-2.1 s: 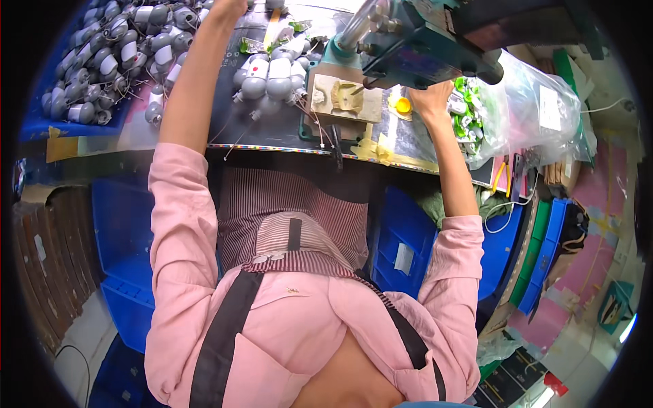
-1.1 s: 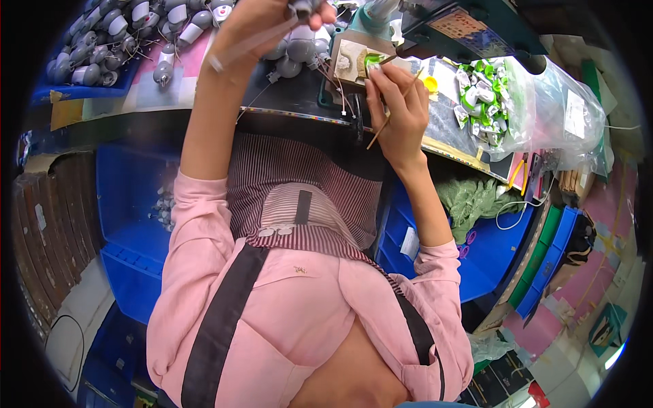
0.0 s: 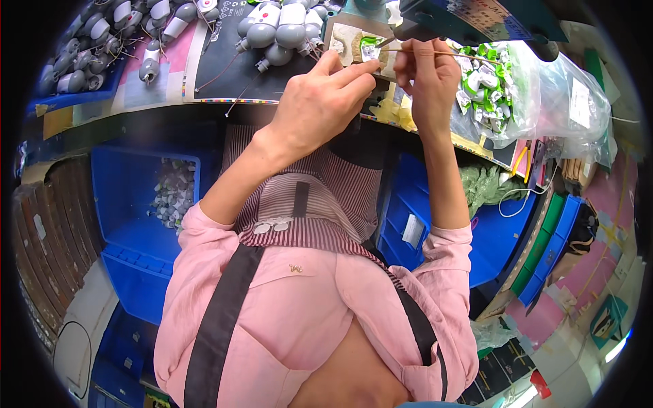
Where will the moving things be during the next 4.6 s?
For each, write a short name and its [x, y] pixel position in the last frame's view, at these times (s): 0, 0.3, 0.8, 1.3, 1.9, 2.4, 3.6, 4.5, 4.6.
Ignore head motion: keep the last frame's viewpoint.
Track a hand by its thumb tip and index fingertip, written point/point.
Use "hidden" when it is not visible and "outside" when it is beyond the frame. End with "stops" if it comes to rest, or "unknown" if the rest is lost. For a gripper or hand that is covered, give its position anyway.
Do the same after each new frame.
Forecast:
thin wooden stick: [434, 52] [427, 48] [423, 45] [461, 52] [477, 72] [426, 50] hidden hidden hidden
left hand: [360, 95]/[362, 87] [360, 96]/[362, 87] [359, 94]/[365, 85] [360, 95]/[365, 85] [366, 92]/[365, 86] [363, 98]/[364, 89] [368, 48]/[361, 39] [367, 48]/[360, 41] [380, 47]/[373, 40]
right hand: [419, 35]/[403, 44] [395, 34]/[385, 58] [392, 34]/[384, 57] [441, 31]/[428, 45] [460, 50]/[444, 60] [395, 39]/[385, 57] unknown

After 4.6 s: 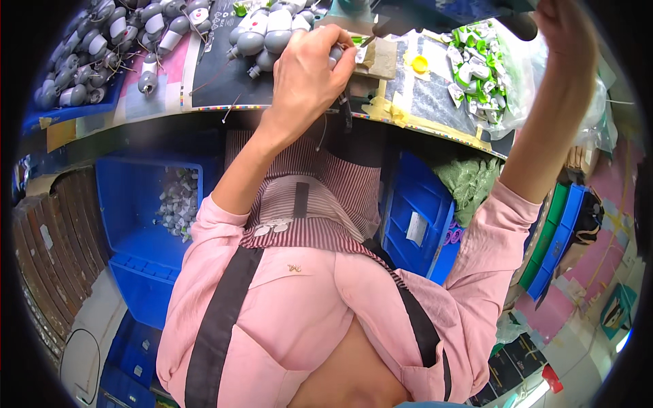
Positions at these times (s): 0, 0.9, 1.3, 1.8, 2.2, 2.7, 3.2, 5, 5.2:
thin wooden stick: hidden hidden hidden hidden [385, 103] [446, 68] [447, 63] [594, 169] [567, 156]
metal press lever with red knob: hidden hidden hidden hidden hidden hidden hidden [582, 66] [549, 144]
grey and white toy body with wire: [335, 54] [249, 35] [249, 35] hidden hidden hidden hidden hidden hidden
grey and white toy body with wire: hidden hidden [214, 9] [234, 8] [300, 69] [305, 64] hidden [331, 54] [333, 55]
left hand: [356, 48]/[349, 43] [215, 10]/[186, 9] [220, 12]/[196, 8] outside [317, 38]/[322, 34] [332, 57]/[326, 50] [348, 88]/[345, 82] [341, 49]/[332, 44] [344, 49]/[335, 47]
right hand: [568, 22]/[558, 9] [423, 25]/[419, 20] [418, 24]/[422, 24] [422, 23]/[422, 23] [352, 73]/[358, 63] [427, 48]/[422, 54] [428, 49]/[420, 61] unknown

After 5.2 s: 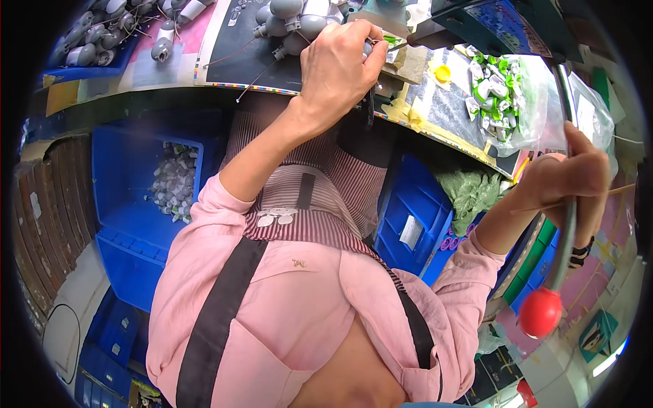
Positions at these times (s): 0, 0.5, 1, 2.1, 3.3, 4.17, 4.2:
thin wooden stick: [584, 198] [526, 170] hidden [473, 122] hidden [458, 58] [452, 56]
metal press lever with red knob: [570, 184] [513, 165] hidden hidden hidden hidden hidden
grey and white toy body with wire: [365, 48] [365, 49] [357, 50] outside hidden hidden hidden
grey and white toy body with wire: [163, 44] [163, 44] [163, 44] [141, 60] [302, 51] hidden hidden
green and white plastic shell: hidden hidden hidden [475, 106] [388, 48] stops
left hand: [385, 45]/[375, 41] [384, 46]/[376, 38] [381, 46]/[373, 40] [141, 40]/[137, 43] [323, 22]/[323, 16] [374, 97]/[377, 89] [372, 97]/[375, 89]
right hand: [584, 137]/[577, 130] [514, 125]/[520, 120] unknown

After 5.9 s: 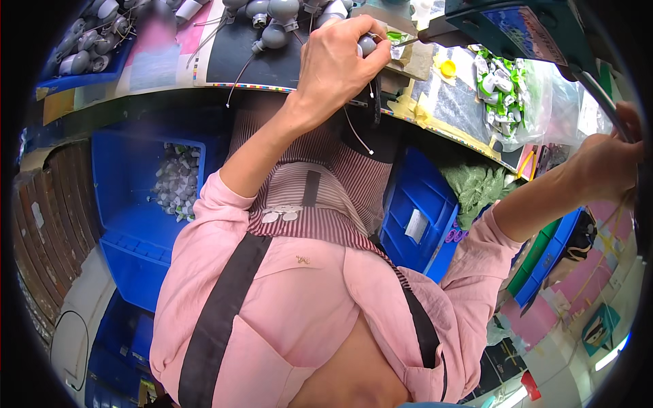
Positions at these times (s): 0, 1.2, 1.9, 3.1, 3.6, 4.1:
thin wooden stick: [615, 212] hidden [480, 92] hidden [483, 81] [465, 59]
grey and white toy body with wire: [365, 46] [361, 54] [280, 7] hidden hidden hidden
grey and white toy body with wire: hidden hidden hidden hidden [255, 16] [356, 68]
left hand: [385, 43]/[377, 33] [393, 53]/[386, 45] outside outside outside [383, 67]/[378, 57]

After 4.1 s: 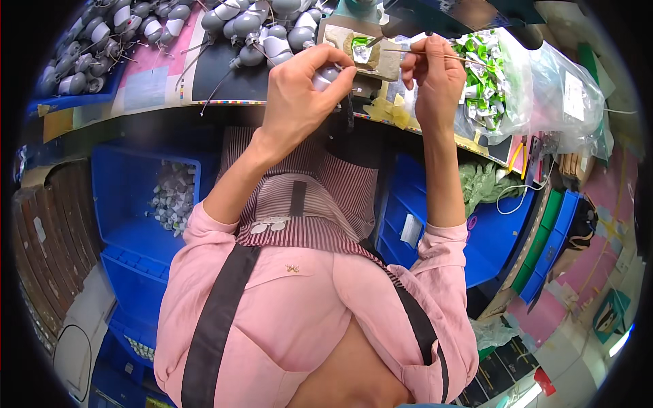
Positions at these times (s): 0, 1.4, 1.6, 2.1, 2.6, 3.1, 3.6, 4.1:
thin wooden stick: [434, 54] hidden [594, 177] [517, 145] [478, 116] [457, 104] [451, 101] [451, 103]
metal press lever with red knob: hidden hidden [590, 88] [496, 138] hidden hidden hidden hidden
grey and white toy body with wire: [325, 76] [331, 50] [331, 49] [340, 51] [331, 51] [258, 2] hidden hidden
green and white plastic shell: [361, 49] [361, 49] [361, 49] [361, 49] [361, 49] outside hidden hidden
left hand: [351, 72]/[345, 63] [353, 46]/[347, 41] [352, 47]/[348, 41] [361, 48]/[352, 41] [356, 48]/[347, 43] outside outside outside

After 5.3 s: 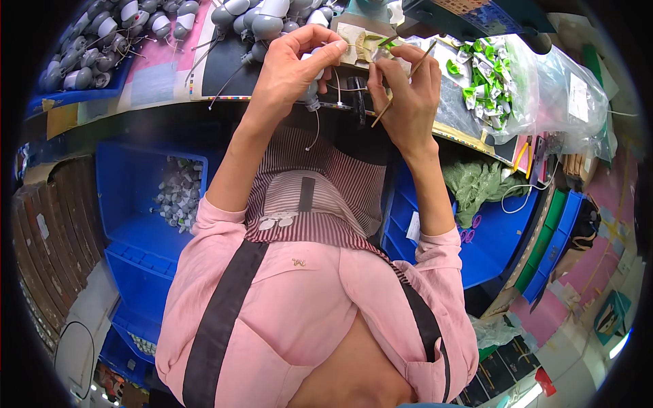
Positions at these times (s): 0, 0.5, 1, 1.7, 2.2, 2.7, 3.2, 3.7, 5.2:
thin wooden stick: [404, 84] [393, 87] [416, 74] [428, 84] [438, 92] [450, 81] [459, 72] [442, 53] hidden
grey and white toy body with wire: [310, 73] [309, 72] [319, 54] [322, 50] [317, 51] [318, 59] [325, 63] hidden [344, 51]
green and white plastic shell: [386, 49] [371, 21] [363, 19] hidden hidden [375, 48] stops
left hand: [344, 46]/[343, 47] [345, 47]/[344, 48] [355, 1]/[345, 6] [351, 5]/[351, 17] [351, 18]/[349, 23] [357, 37]/[354, 36] [361, 56]/[355, 52] [363, 94]/[365, 86] [367, 47]/[363, 42]
right hand: [377, 67]/[382, 62] [362, 53]/[384, 32] [396, 36]/[400, 27] [366, 28]/[374, 30] [422, 45]/[429, 41] [421, 57]/[424, 49] [447, 56]/[442, 68] [434, 38]/[416, 47] unknown

